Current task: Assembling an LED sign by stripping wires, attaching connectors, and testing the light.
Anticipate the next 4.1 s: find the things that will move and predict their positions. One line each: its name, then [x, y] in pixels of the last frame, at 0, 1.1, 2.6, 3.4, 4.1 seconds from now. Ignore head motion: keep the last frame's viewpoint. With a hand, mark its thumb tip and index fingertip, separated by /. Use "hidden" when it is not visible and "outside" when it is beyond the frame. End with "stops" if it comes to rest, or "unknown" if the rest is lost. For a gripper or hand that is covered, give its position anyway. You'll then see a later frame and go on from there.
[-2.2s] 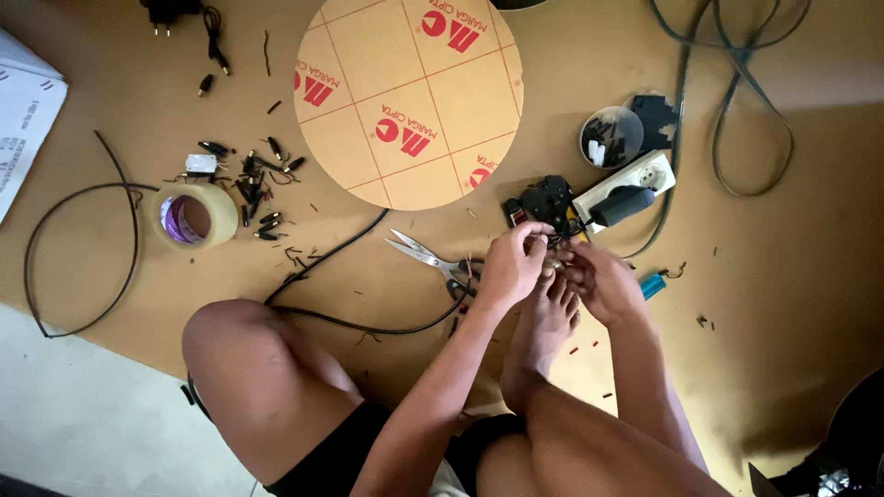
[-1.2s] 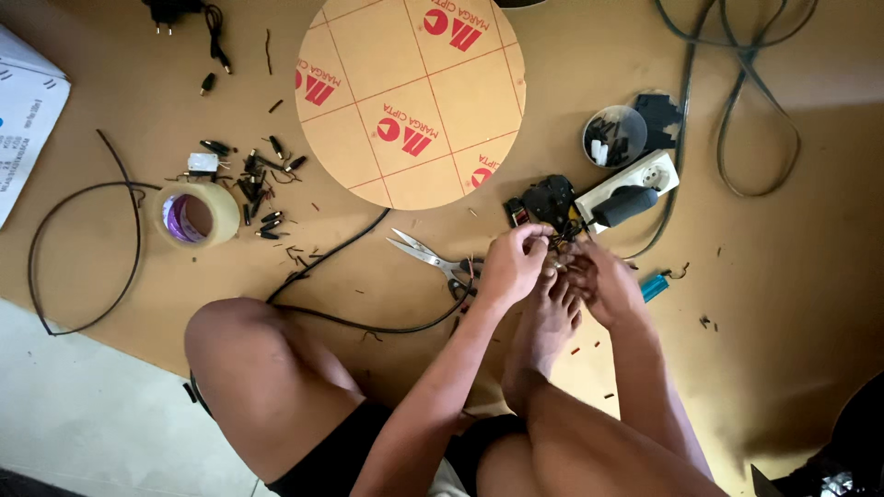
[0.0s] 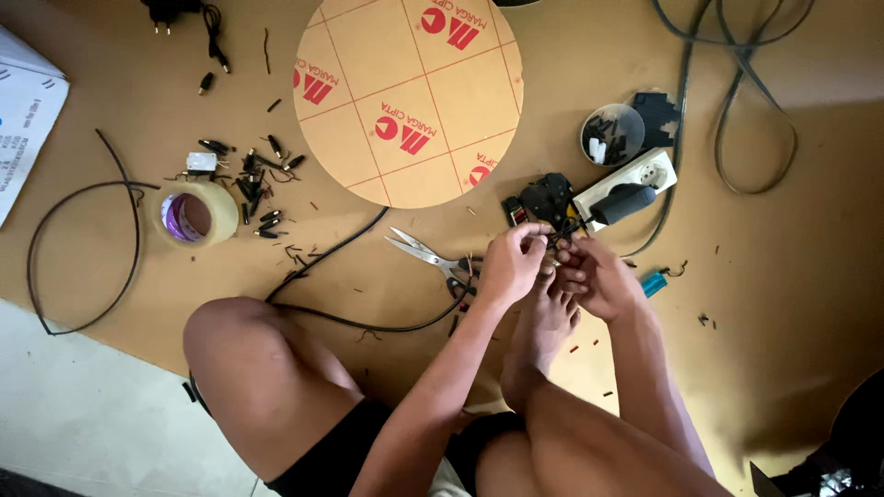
thick black cable with stripped wire ends: [380, 329] [378, 329] [381, 332] [377, 334] [324, 329]
black barrel plug on thin adapter cord: [559, 237] [560, 236] [548, 237] [590, 243] [485, 273]
left hand: [544, 245]/[553, 234] [546, 244]/[552, 230] [545, 246]/[542, 234] [516, 273]/[519, 266] [403, 309]/[405, 304]
right hand: [574, 236]/[562, 246] [567, 240]/[567, 248] [556, 240]/[559, 240] [572, 232]/[579, 236] [491, 292]/[491, 264]

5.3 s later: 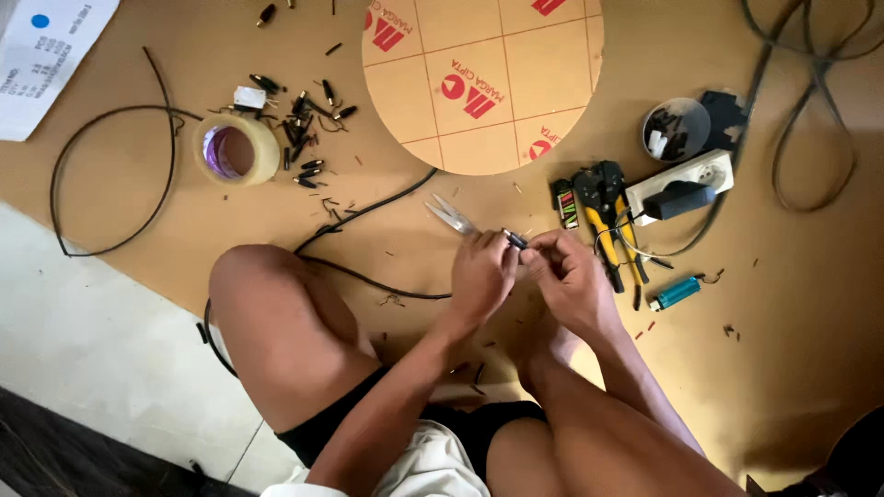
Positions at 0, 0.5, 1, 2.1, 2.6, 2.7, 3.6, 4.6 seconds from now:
thick black cable with stripped wire ends: [389, 290] [366, 297] [369, 296] stops
left hand: [514, 247]/[509, 250] [464, 255]/[467, 252] [471, 242]/[473, 249] [488, 264]/[491, 270] [493, 262]/[496, 261] [495, 268]/[494, 263] [498, 266]/[500, 264] [490, 266]/[494, 265]
right hand: [528, 253]/[523, 252] [530, 251]/[519, 241] [528, 244]/[522, 232] [499, 263]/[496, 258] [504, 261]/[501, 261] [506, 260]/[506, 259] [518, 257]/[507, 245] [520, 260]/[506, 251]

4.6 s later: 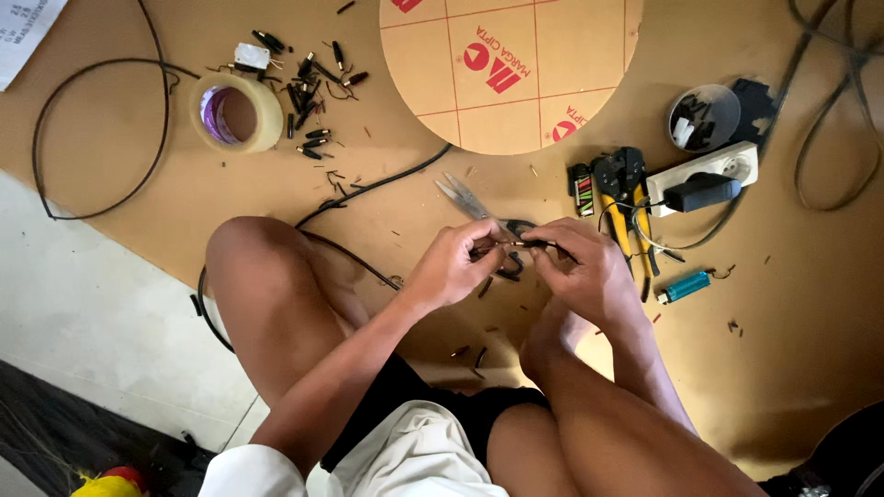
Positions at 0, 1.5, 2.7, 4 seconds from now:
right hand: [537, 246]/[524, 236] [535, 253]/[520, 242] [536, 252]/[521, 241] [519, 256]/[520, 245]

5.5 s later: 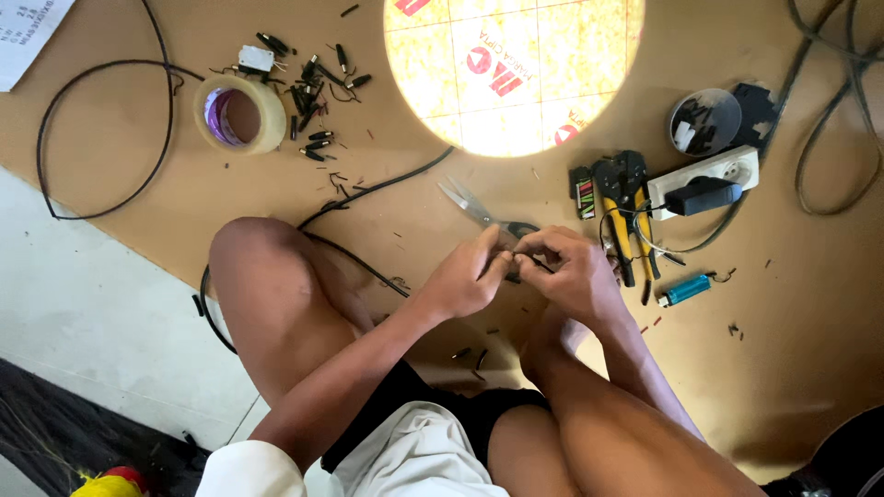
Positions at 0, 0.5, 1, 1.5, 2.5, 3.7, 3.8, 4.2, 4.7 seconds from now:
round LED light box sign: [514, 37] [514, 37] [514, 37] [514, 37] [514, 37] [514, 37] [514, 37] [518, 20] [522, 19]
thick black cable with stripped wire ends: [389, 283] [389, 283] [390, 282] [389, 283] [390, 283] [408, 299] [419, 308] [424, 308] [434, 314]
left hand: [505, 255]/[508, 262] [505, 256]/[511, 258] [507, 258]/[507, 261] [507, 256]/[510, 257] [507, 257]/[506, 255] [431, 172]/[415, 143] [451, 169]/[428, 158] [444, 163]/[442, 160] [463, 173]/[426, 121]

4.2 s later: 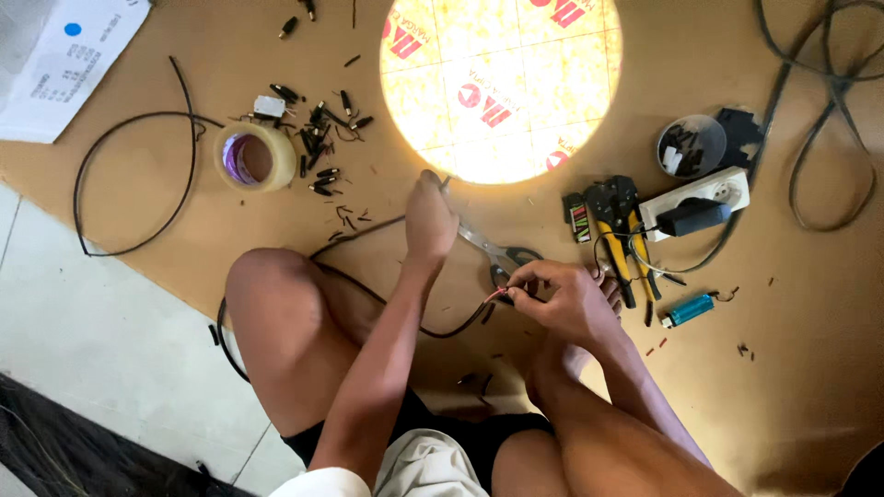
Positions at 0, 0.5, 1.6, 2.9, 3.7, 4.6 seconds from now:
round LED light box sign: [500, 66] [502, 66] [497, 66] [475, 50] [385, 50] [359, 57]
thick black cable with stripped wire ends: [424, 331] [434, 337] [420, 331] [414, 327] [404, 325] [403, 327]
left hand: [444, 194]/[442, 191] [461, 202]/[424, 156] [456, 196]/[404, 158] [429, 182]/[342, 125] [328, 146]/[265, 103] [364, 176]/[253, 105]

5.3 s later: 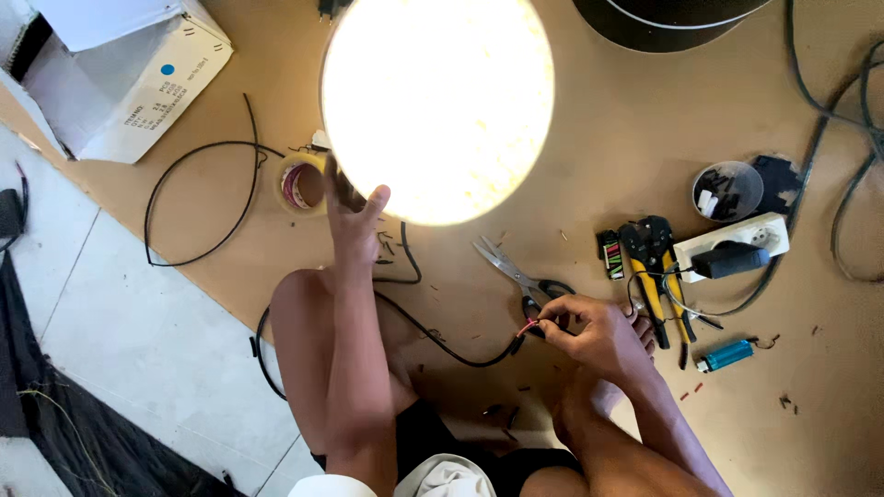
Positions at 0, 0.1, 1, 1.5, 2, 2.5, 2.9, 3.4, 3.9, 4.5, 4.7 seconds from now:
round LED light box sign: [438, 105] [440, 107] [451, 107] [458, 106] [465, 102] [489, 96] [500, 97] [536, 127] [545, 145] [532, 119] [534, 114]
thick black cable with stripped wire ends: [438, 342] [439, 341] [438, 342] [439, 344] [439, 344] [441, 344] [441, 342] [446, 347] [460, 354] stops
left hand: [385, 186]/[328, 151] [390, 182]/[339, 148] [395, 184]/[345, 146] [403, 190]/[344, 140] [420, 193]/[348, 143] [450, 207]/[369, 139] [458, 212]/[389, 146] [502, 229]/[502, 191] [517, 249]/[552, 241] [493, 218]/[542, 212] [490, 215]/[541, 208]

